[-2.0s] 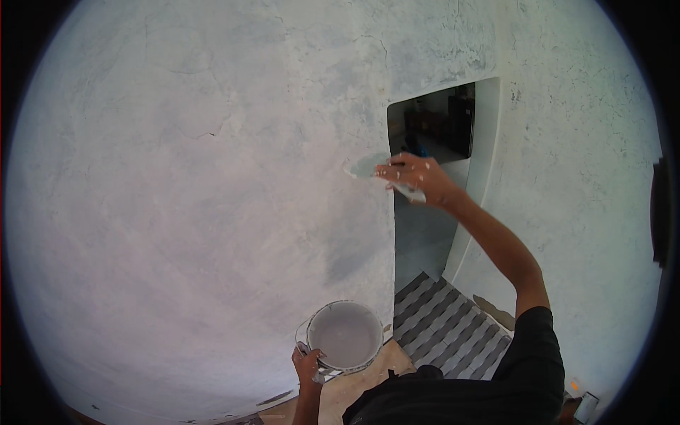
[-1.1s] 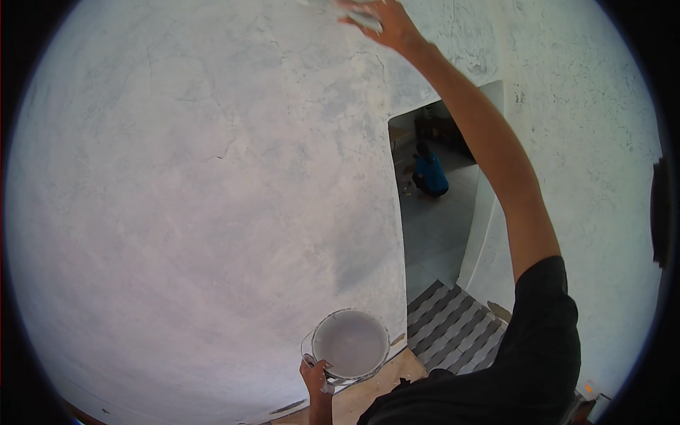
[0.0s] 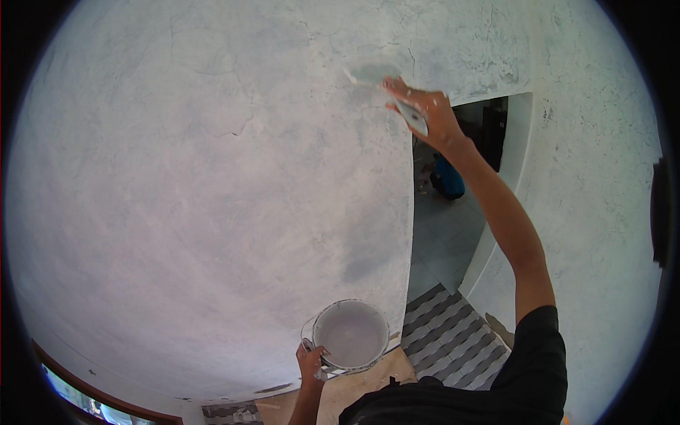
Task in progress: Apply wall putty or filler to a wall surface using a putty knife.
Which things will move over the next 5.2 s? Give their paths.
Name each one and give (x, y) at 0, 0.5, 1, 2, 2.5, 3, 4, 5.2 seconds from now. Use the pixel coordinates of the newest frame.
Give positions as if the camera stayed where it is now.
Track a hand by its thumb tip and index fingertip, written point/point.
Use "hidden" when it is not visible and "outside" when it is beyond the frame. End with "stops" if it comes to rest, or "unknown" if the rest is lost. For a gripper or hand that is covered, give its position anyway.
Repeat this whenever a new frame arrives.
white paint bucket: (350, 335) (350, 335) (342, 341) (352, 343) (350, 340) (347, 342) (339, 349) (340, 343)
wide pale green paintbrush: (389, 87) (382, 213) (351, 333) (342, 336) (367, 326) (363, 334) (365, 333) (370, 334)
left hand: (322, 348)/(314, 348) (323, 347)/(320, 344) (324, 354)/(320, 350) (327, 354)/(322, 349) (323, 353)/(317, 353) (317, 354)/(310, 354) (307, 356)/(300, 356) (309, 351)/(299, 348)
right hand: (402, 106)/(384, 83) (390, 220)/(384, 206) (352, 329)/(352, 330) (346, 334)/(346, 333) (386, 317)/(383, 316) (375, 335)/(376, 333) (382, 327)/(385, 327) (386, 326)/(389, 325)

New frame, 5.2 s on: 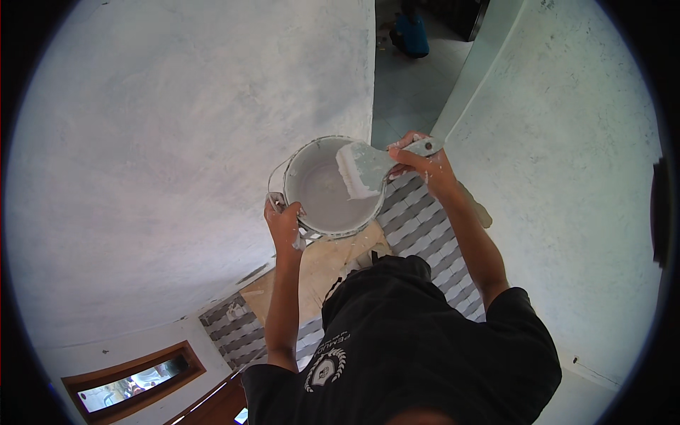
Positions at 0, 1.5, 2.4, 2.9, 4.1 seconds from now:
white paint bucket: (333, 187) (328, 186) (323, 193) (313, 197) (310, 199)
wide pale green paintbrush: (377, 164) (377, 165) (388, 62) (396, 48) (398, 89)
left hand: (297, 204)/(284, 202) (294, 203)/(285, 202) (292, 210)/(282, 211) (285, 217)/(275, 219) (283, 221)/(275, 222)
right hand: (398, 152)/(399, 152) (399, 153)/(402, 153) (403, 70)/(403, 72) (410, 57)/(411, 61) (404, 87)/(406, 90)

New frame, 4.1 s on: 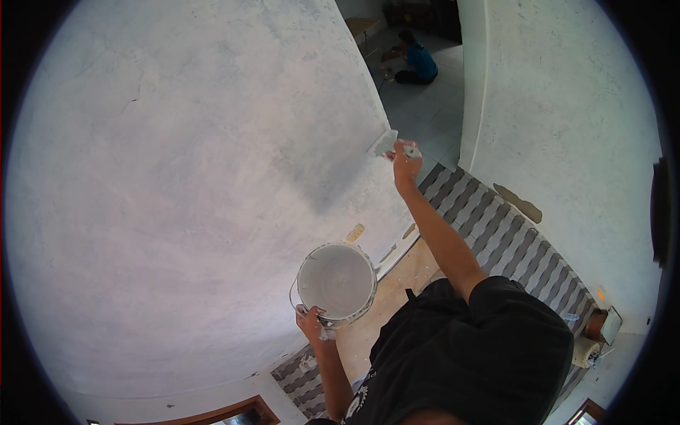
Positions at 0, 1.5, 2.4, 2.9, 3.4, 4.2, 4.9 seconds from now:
wide pale green paintbrush: (391, 147) (395, 152) (390, 134) (393, 123) (390, 123) (382, 133) (348, 288)
left hand: (315, 307)/(309, 309) (315, 309)/(308, 310) (313, 307)/(307, 310) (314, 310)/(307, 312) (314, 310)/(308, 311) (317, 311)/(310, 312) (332, 311)/(325, 308)
right hand: (397, 142)/(400, 144) (399, 149)/(403, 149) (398, 130)/(401, 132) (400, 121)/(403, 124) (393, 124)/(398, 127) (388, 131)/(392, 132) (345, 284)/(349, 283)

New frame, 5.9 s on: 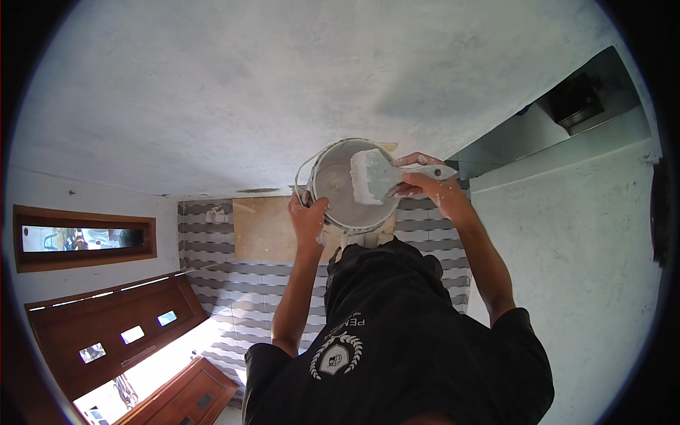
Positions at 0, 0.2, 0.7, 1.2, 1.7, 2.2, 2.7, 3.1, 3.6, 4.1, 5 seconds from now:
wide pale green paintbrush: (390, 174) (396, 176) (407, 187) (411, 191) (411, 191) (480, 142) hidden hidden hidden (581, 45) (581, 47)
left hand: (323, 199)/(313, 198) (320, 198)/(309, 197) (314, 193)/(303, 193) (316, 193)/(303, 193) (317, 190)/(304, 191) (319, 189)/(304, 189) (324, 188)/(311, 185) stops
right hand: (407, 175)/(400, 166) (420, 176)/(406, 167) (429, 189)/(419, 182) (431, 197)/(424, 191) (432, 197)/(427, 191) (514, 163)/(499, 141) unknown

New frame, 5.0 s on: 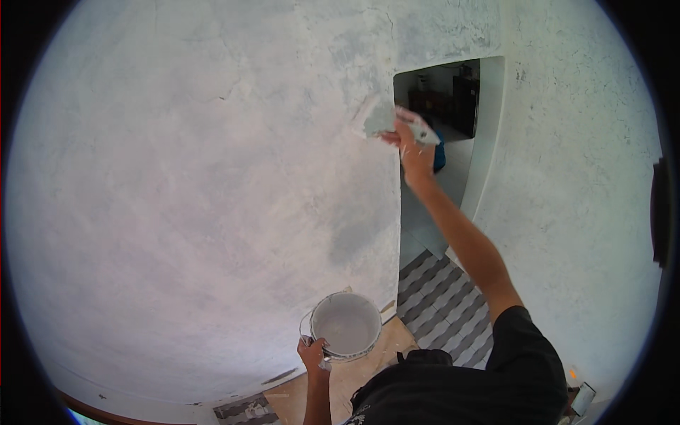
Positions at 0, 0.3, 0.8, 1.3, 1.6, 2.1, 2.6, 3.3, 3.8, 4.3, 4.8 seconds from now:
wide pale green paintbrush: (389, 120) outside (342, 11) outside (295, 7) (213, 18) (223, 67) (239, 124) (288, 210) (276, 253) (248, 180)
left hand: (323, 339)/(313, 342) (323, 340)/(313, 343) (321, 339)/(313, 342) (324, 340)/(317, 343) (327, 343)/(320, 346) (326, 347)/(319, 348) (325, 347)/(318, 345) (329, 342)/(322, 342) (332, 339)/(326, 339) (334, 343)/(329, 342) (331, 347)/(327, 349)
right hand: (401, 114)/(398, 109) outside (367, 36)/(341, 10) outside (314, 14)/outside (206, 10)/(192, 3) (197, 22)/(181, 20) (262, 134)/(234, 132) (309, 219)/(288, 217) (283, 254)/(273, 253) (260, 164)/(250, 153)

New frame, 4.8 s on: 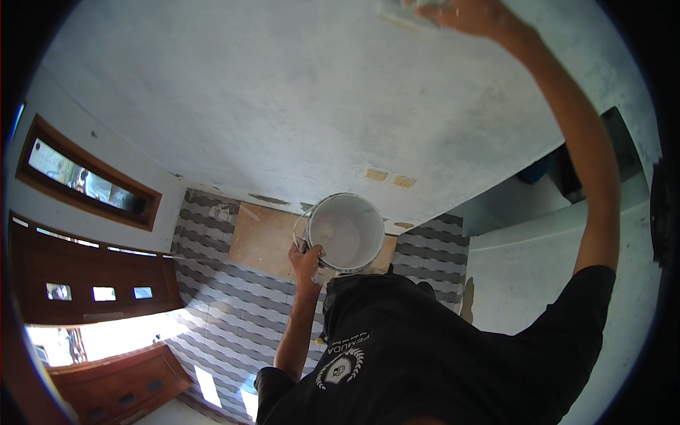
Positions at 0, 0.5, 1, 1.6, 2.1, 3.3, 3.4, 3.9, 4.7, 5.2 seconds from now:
white paint bucket: (345, 232) (340, 236) (345, 235) (344, 235) (348, 235) (358, 242) (361, 241) (400, 242) (431, 260) (438, 254)
wide pale green paintbrush: (414, 10) (413, 67) (410, 108) (417, 70) hidden (464, 242) (465, 243) (479, 281) (456, 273) (429, 240)
left hand: (324, 241)/(319, 239) (313, 248)/(308, 246) (313, 247)/(309, 244) (311, 247)/(306, 243) (312, 244)/(306, 240) (329, 234)/(328, 231) (334, 229)/(332, 227) (375, 226)/(373, 218) (403, 242)/(404, 233) (411, 240)/(406, 232)
right hand: (449, 8)/outside outside (407, 139)/(402, 125) (411, 82)/(414, 72) unknown

